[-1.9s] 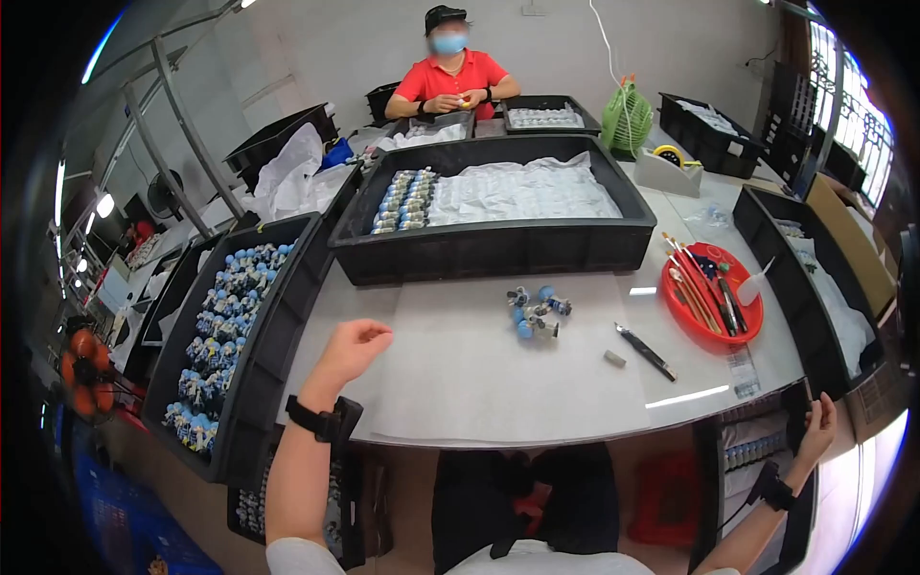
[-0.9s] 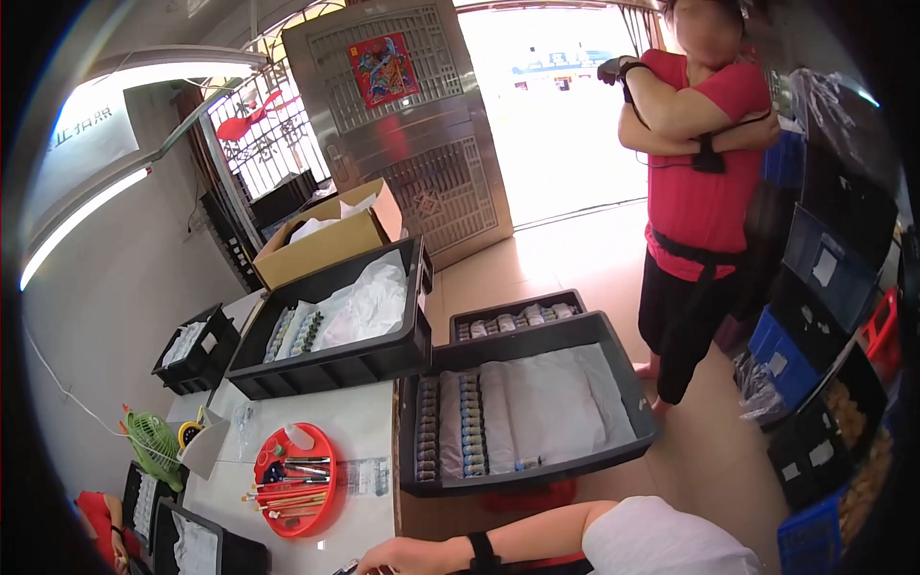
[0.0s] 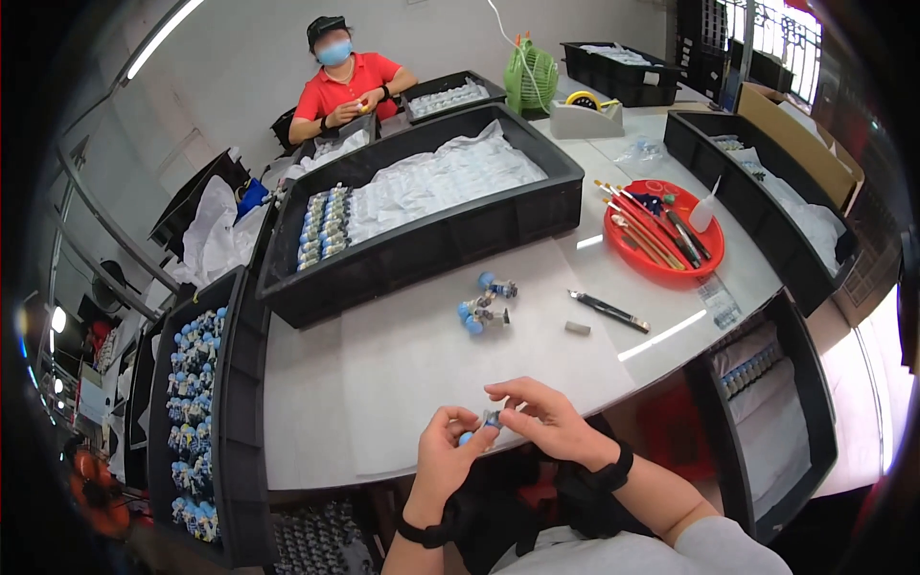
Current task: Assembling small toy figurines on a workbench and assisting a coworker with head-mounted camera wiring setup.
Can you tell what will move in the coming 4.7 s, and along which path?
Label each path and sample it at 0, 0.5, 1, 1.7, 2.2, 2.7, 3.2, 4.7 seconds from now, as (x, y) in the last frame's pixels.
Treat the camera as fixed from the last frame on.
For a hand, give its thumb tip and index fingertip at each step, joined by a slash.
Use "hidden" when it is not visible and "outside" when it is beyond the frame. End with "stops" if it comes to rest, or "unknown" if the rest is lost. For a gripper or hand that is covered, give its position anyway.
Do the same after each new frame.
blue-haired toy figurine: (482, 427) (490, 401) (497, 400) (500, 393) (507, 392) (506, 394) (488, 396) (747, 437)
left hand: (492, 427)/(481, 411) (471, 388)/(479, 372) (472, 389)/(483, 376) (486, 400)/(483, 374) (493, 395)/(497, 376) (492, 396)/(499, 378) (483, 407)/(475, 380) (444, 399)/(447, 385)
right hand: (509, 416)/(496, 393) (515, 410)/(507, 395) (527, 400)/(513, 388) (521, 418)/(527, 372) (520, 412)/(529, 368) (519, 415)/(527, 370) (518, 413)/(519, 377) (737, 445)/(742, 435)

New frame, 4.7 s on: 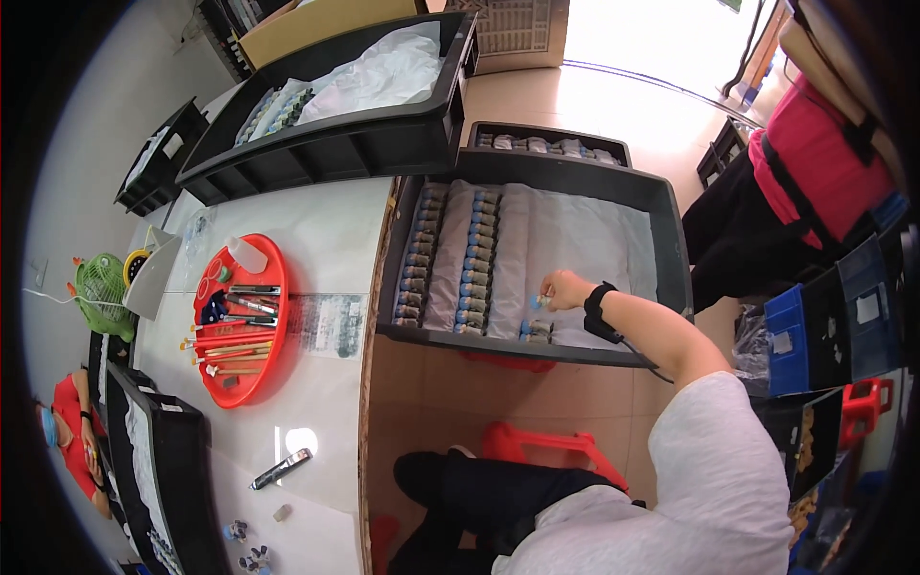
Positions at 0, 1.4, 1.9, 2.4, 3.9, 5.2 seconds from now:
left hand: outside outside outside outside (394, 510)/(380, 504) unknown
right hand: (546, 311)/(541, 295) (315, 522)/(305, 506) (319, 516)/(307, 502) (324, 519)/(309, 509) (827, 313)/(831, 291) unknown

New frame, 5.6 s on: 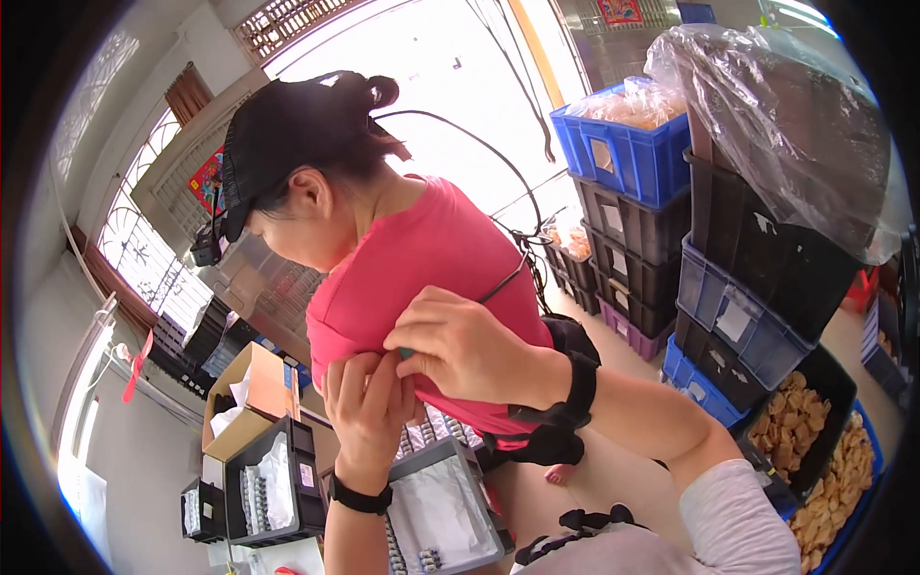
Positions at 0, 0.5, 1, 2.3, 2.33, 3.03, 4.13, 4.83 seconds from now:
teal binder clip: (404, 352) (492, 293) (462, 334) (428, 328) (427, 330) (423, 342) (398, 278) (398, 278)
left hand: (399, 375)/(394, 355) (400, 385)/(397, 352) (406, 385)/(392, 355) (402, 359)/(398, 353) (402, 359)/(399, 355) (399, 375)/(390, 364) (506, 518)/(508, 513) (438, 468)/(436, 458)
right hand: (407, 367)/(396, 344) (487, 309)/(479, 267) (459, 367)/(449, 321) (425, 345)/(403, 329) (424, 345)/(403, 330) (419, 374)/(386, 337) (620, 422)/(618, 410) (596, 357)/(594, 347)

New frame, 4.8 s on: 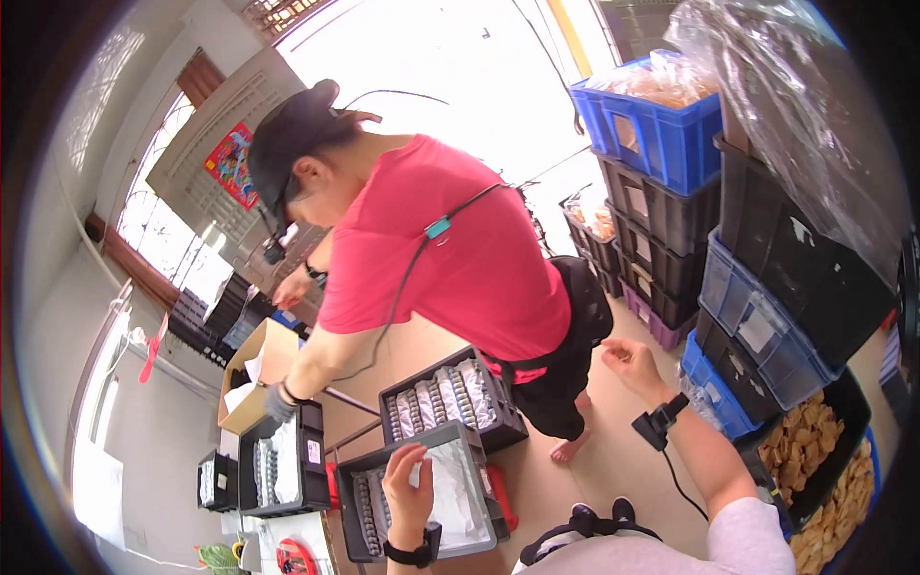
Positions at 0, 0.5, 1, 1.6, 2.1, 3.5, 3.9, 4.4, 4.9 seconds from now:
yellow binder clip: hidden hidden (444, 158) (444, 158) (444, 158) (432, 140) (444, 132) (436, 125) (437, 141)
black camera cable: hidden hidden (439, 262) (439, 262) (439, 262) (450, 152) (456, 148) (445, 151) (444, 153)
left hand: (426, 464)/(424, 455) (426, 467)/(422, 459) (359, 453)/(352, 447) (335, 375)/(332, 373) (452, 157)/(441, 145) (423, 152)/(418, 145) (432, 147)/(426, 136) (422, 151)/(421, 146) (418, 151)/(416, 150)
right hand: (604, 358)/(603, 345) (593, 301)/(602, 289) (557, 344)/(558, 329) (551, 334)/(548, 318) (488, 116)/(481, 104) (430, 133)/(422, 132) (434, 120)/(427, 117) (427, 118)/(416, 112) (418, 131)/(411, 130)

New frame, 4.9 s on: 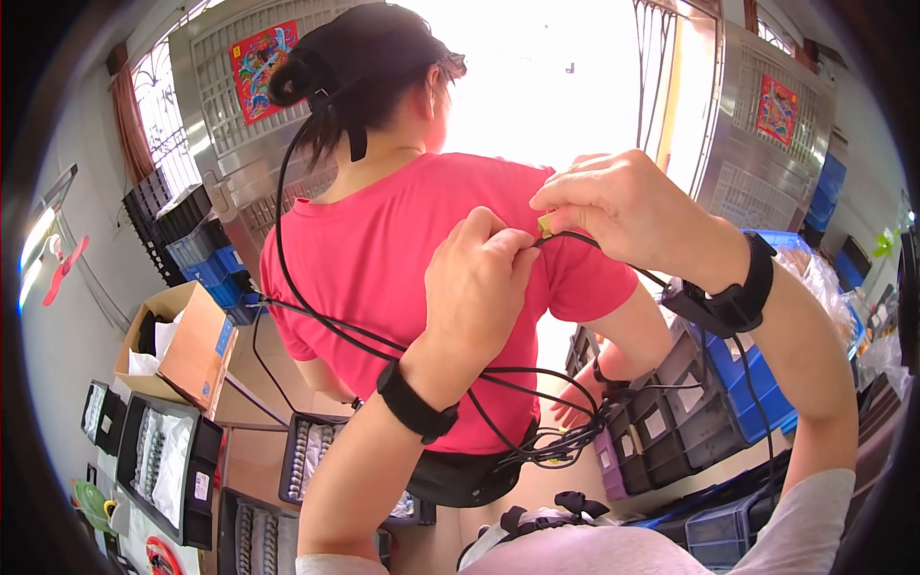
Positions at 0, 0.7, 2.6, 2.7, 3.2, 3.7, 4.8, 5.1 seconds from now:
yellow binder clip: (548, 224) (549, 231) (489, 209) (489, 209) (489, 209) hidden hidden hidden
black camera cable: (540, 241) (534, 242) (505, 209) (505, 209) hidden hidden hidden hidden
left hand: (527, 252)/(523, 245) (518, 251)/(510, 255) outside outside outside outside unknown
right hand: (560, 224)/(548, 209) (532, 230)/(522, 224) (607, 569)/(599, 567) outside outside outside outside unknown

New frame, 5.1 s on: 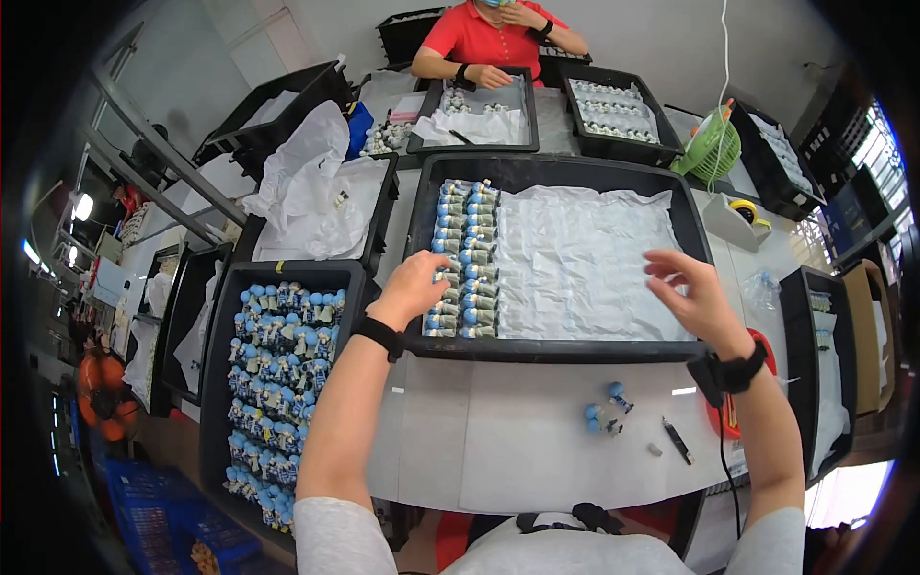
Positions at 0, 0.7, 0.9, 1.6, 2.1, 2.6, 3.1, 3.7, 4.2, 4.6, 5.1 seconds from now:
bunch of blue-haired figurines: (441, 313) (450, 310) (448, 313) (447, 314) (449, 317) (452, 309) (474, 344) (524, 433) (541, 440) stops
bunch of blue-haired figurines: (479, 302) (484, 300) (483, 304) (489, 297) (489, 304) (492, 301) (494, 292) (594, 412) (575, 404) stops
left hand: (444, 285)/(444, 265) (450, 341)/(462, 309) (448, 344)/(459, 314) (443, 343)/(461, 306) (446, 346)/(467, 314) (446, 342)/(463, 307) (476, 365)/(472, 313) (527, 455)/(540, 423) (554, 412)/(554, 392) (486, 350)/(487, 335) (461, 268)/(465, 254)
right hand: (652, 284)/(649, 259) (501, 330)/(486, 297) (497, 334)/(482, 298) (508, 314)/(506, 294) (507, 330)/(486, 284) (507, 330)/(492, 287) (505, 313)/(496, 271) (605, 430)/(596, 390) (585, 428)/(575, 386) (523, 255)/(508, 226) (507, 273)/(485, 248)

